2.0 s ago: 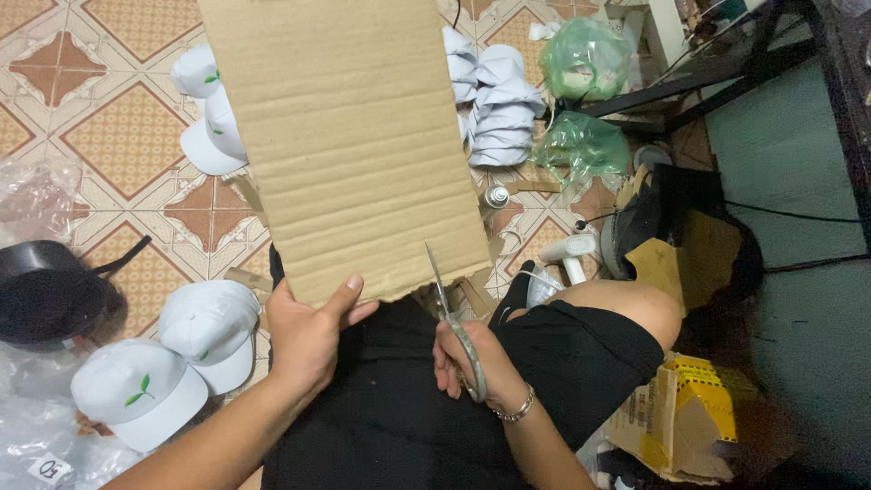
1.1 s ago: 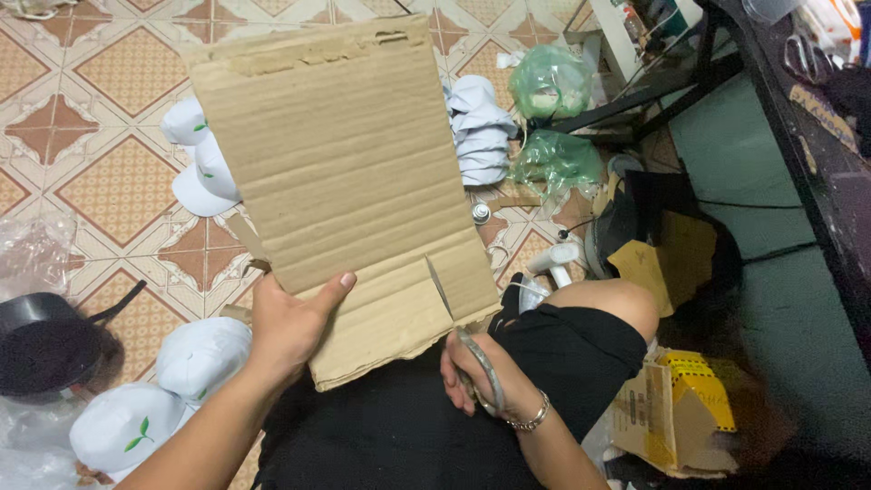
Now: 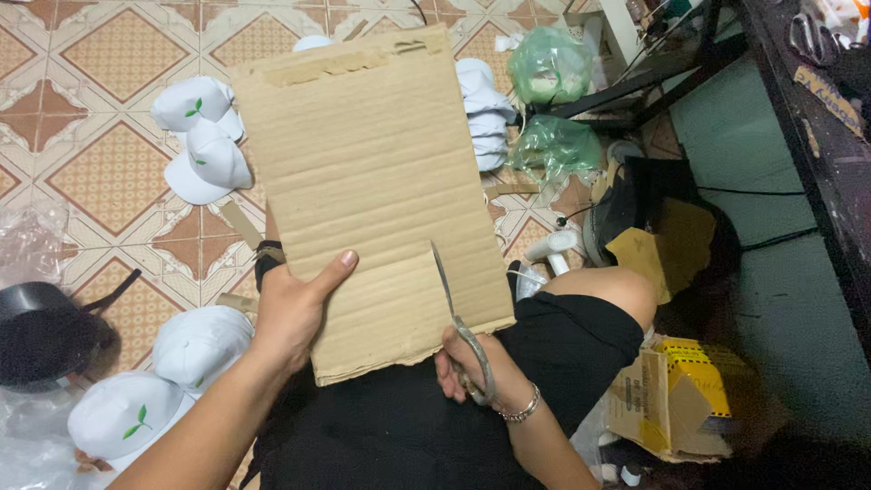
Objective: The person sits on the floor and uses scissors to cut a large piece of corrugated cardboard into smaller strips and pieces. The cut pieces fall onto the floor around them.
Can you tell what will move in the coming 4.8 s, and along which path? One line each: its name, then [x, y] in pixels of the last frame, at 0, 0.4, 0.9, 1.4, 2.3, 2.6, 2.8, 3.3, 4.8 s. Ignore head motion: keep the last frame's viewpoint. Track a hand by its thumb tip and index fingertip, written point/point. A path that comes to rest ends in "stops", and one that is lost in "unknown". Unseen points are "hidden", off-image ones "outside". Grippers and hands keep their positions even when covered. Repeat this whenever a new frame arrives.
corrugated cardboard sheet: [370, 197] [291, 133] [348, 164] [381, 233] [374, 238] [370, 238] [376, 246] [390, 234] [398, 314]
metal scissors: [459, 324] [526, 384] [478, 337] [465, 326] [451, 316] [460, 304] [455, 308] [465, 291] [480, 255]
left hand: [353, 258]/[347, 249] [298, 220]/[288, 206] [333, 253]/[313, 230] [359, 294]/[355, 283] [355, 298]/[351, 281] [361, 305]/[357, 281] [362, 304]/[357, 283] [358, 295]/[359, 282] [387, 286]/[386, 273]
right hand: [448, 327]/[447, 370] [539, 389]/[510, 413] [483, 331]/[475, 386] [458, 326]/[470, 356] [448, 317]/[423, 351] [457, 299]/[412, 320] [448, 305]/[412, 329] [455, 293]/[443, 336] [471, 246]/[452, 291]

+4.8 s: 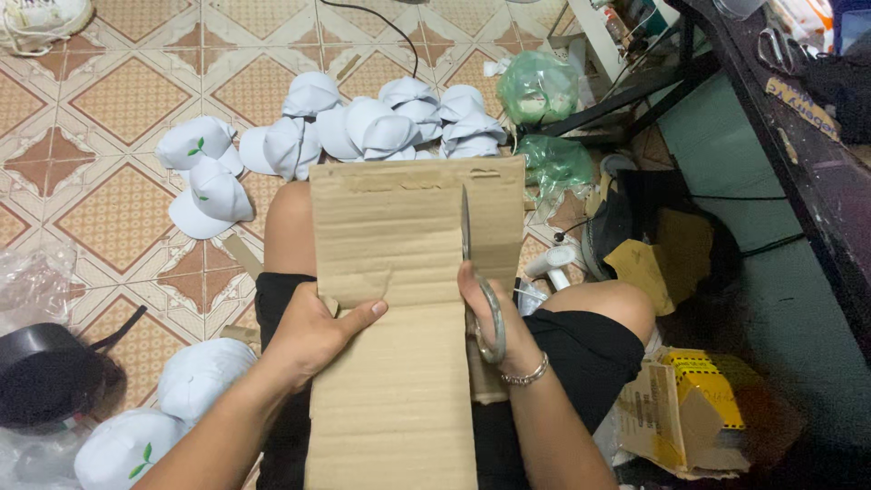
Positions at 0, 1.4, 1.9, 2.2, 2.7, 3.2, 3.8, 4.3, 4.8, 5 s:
corrugated cardboard sheet: [395, 333] [354, 87] [385, 99] [329, 91] [333, 90] [332, 89] [339, 98] [332, 99] [307, 88] [320, 90]
metal scissors: [474, 272] [498, 155] [501, 107] [456, 174] [446, 167] [446, 167] [453, 159] [455, 149] [433, 172] [427, 181]
left hand: [383, 307]/[382, 294] [352, 100]/[350, 107] [410, 125]/[412, 132] [385, 107]/[379, 114] [393, 113]/[383, 111] [395, 115]/[386, 114] [406, 128]/[399, 127] [411, 131]/[408, 137] [373, 102]/[364, 108] [386, 109]/[381, 118]
right hand: [464, 264]/[448, 308] [485, 155]/[472, 170] [483, 102]/[476, 124] [449, 173]/[439, 205] [438, 161]/[427, 195] [438, 164]/[435, 204] [446, 153]/[440, 193] [448, 145]/[442, 182] [431, 173]/[423, 206] [420, 180]/[413, 212]

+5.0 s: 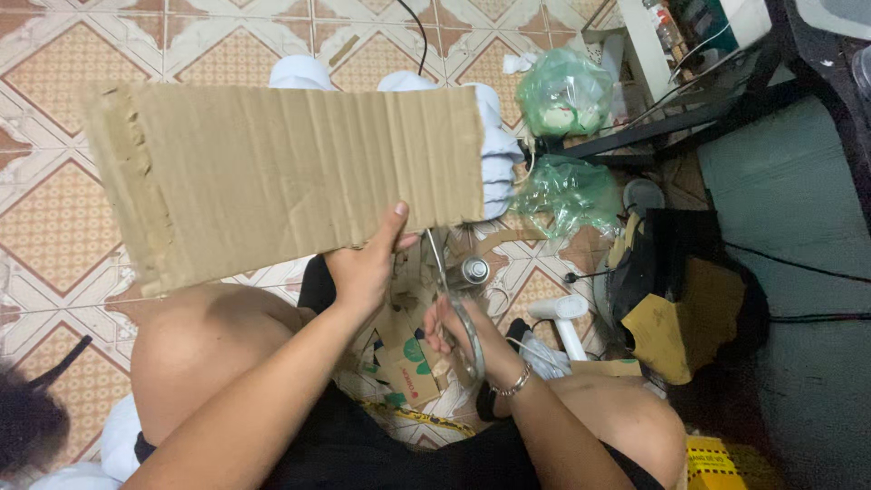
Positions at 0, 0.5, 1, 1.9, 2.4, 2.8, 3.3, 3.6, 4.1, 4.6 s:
corrugated cardboard sheet: [299, 177] [312, 182] [308, 186] [344, 190] [351, 183] [296, 171] [338, 176] [336, 176] [362, 183] [352, 186]
metal scissors: [449, 293] [456, 276] [459, 273] [471, 262] [477, 255] [453, 287] [447, 274] [445, 270] [455, 269] [459, 266]
left hand: [398, 207]/[389, 205] [415, 215]/[407, 215] [423, 223]/[416, 220] [436, 241]/[430, 246] [411, 220]/[418, 219] [368, 193]/[380, 208] [406, 207]/[405, 212] [403, 209]/[403, 210] [422, 222]/[426, 234] [426, 231]/[425, 248]
right hand: [441, 299]/[429, 331] [453, 273]/[433, 314] [454, 270]/[438, 315] [479, 255]/[450, 302] [461, 257]/[462, 298] [447, 290]/[439, 332] [442, 272]/[433, 315] [435, 274]/[435, 322] [445, 272]/[440, 316] [474, 260]/[442, 314]

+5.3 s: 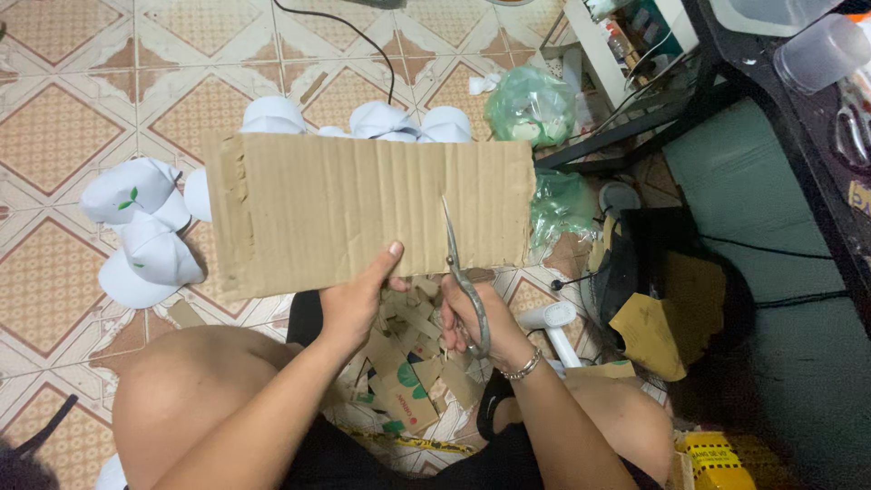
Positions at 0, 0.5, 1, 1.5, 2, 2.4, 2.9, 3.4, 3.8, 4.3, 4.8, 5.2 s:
corrugated cardboard sheet: [373, 211] [344, 200] [360, 209] [377, 214] [380, 211] [389, 215] [401, 204] [347, 176] [395, 191] [399, 193] [397, 191] [416, 200]
metal scissors: [457, 272] [431, 306] [435, 297] [439, 289] [439, 284] [447, 279] [455, 266] [428, 307] [431, 290] [431, 294] [434, 291] [442, 289]
left hand: [392, 252]/[389, 255] [369, 232]/[377, 242] [390, 242]/[398, 257] [403, 247]/[408, 263] [397, 244]/[401, 255] [416, 253]/[418, 275] [373, 242]/[391, 246] [340, 220]/[331, 213] [376, 229]/[373, 224] [381, 232]/[379, 227] [381, 232]/[378, 225] [394, 239]/[391, 232]
right hand: [448, 278]/[451, 323] [422, 316]/[418, 346] [425, 301]/[427, 350] [430, 290]/[430, 337] [456, 275]/[426, 339] [451, 277]/[432, 328] [447, 272]/[447, 317] [419, 312]/[412, 354] [424, 293]/[413, 328] [427, 293]/[412, 332] [428, 292]/[416, 331] [439, 281]/[427, 331]

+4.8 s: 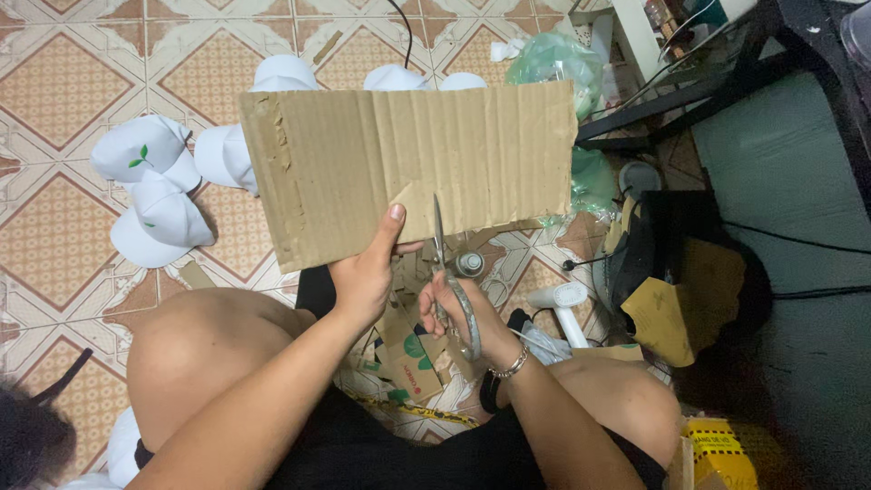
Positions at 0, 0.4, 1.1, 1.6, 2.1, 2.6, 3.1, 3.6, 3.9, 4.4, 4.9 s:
corrugated cardboard sheet: [412, 167] [431, 178] [446, 187] [452, 175] [418, 157] [380, 143] [434, 168] [470, 186] [468, 189] [469, 190] [458, 149]
metal scissors: [445, 272] [454, 270] [463, 266] [463, 254] [439, 282] [432, 289] [438, 274] [455, 265] [454, 262] [456, 263] [468, 270]
left hand: [395, 208]/[391, 201] [407, 216]/[404, 209] [424, 232]/[428, 233] [386, 213]/[369, 197] [378, 206]/[355, 192] [351, 197]/[324, 184] [392, 213]/[378, 199] [414, 228]/[411, 215] [414, 231]/[409, 220] [417, 233]/[413, 223] [373, 198]/[370, 190]
right hand: [439, 272]/[425, 312] [451, 262]/[436, 312] [462, 256]/[445, 308] [469, 253]/[450, 300] [429, 287]/[421, 322] [424, 293]/[419, 334] [428, 274]/[420, 318] [444, 260]/[433, 296] [450, 259]/[432, 307] [446, 260]/[437, 308] [461, 272]/[451, 313]

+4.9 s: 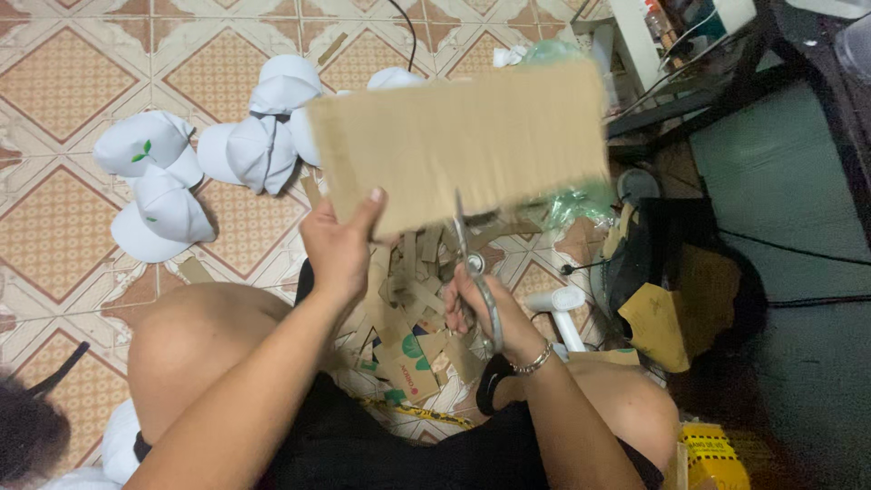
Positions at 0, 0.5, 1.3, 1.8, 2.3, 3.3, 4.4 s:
corrugated cardboard sheet: [460, 146] [481, 148] [496, 174] [503, 185] [485, 189] [466, 158] [514, 191]
metal scissors: [468, 267] [453, 270] [458, 266] [466, 260] [459, 260] [438, 280] [457, 265]
left hand: [374, 193]/[372, 185] [390, 201]/[389, 194] [405, 210]/[402, 207] [417, 221]/[415, 212] [407, 216]/[406, 211] [390, 203]/[389, 202] [400, 220]/[419, 227]
right hand: [461, 268]/[451, 309] [443, 273]/[431, 307] [449, 270]/[449, 314] [470, 260]/[448, 304] [447, 267]/[450, 313] [429, 286]/[431, 329] [442, 266]/[445, 310]

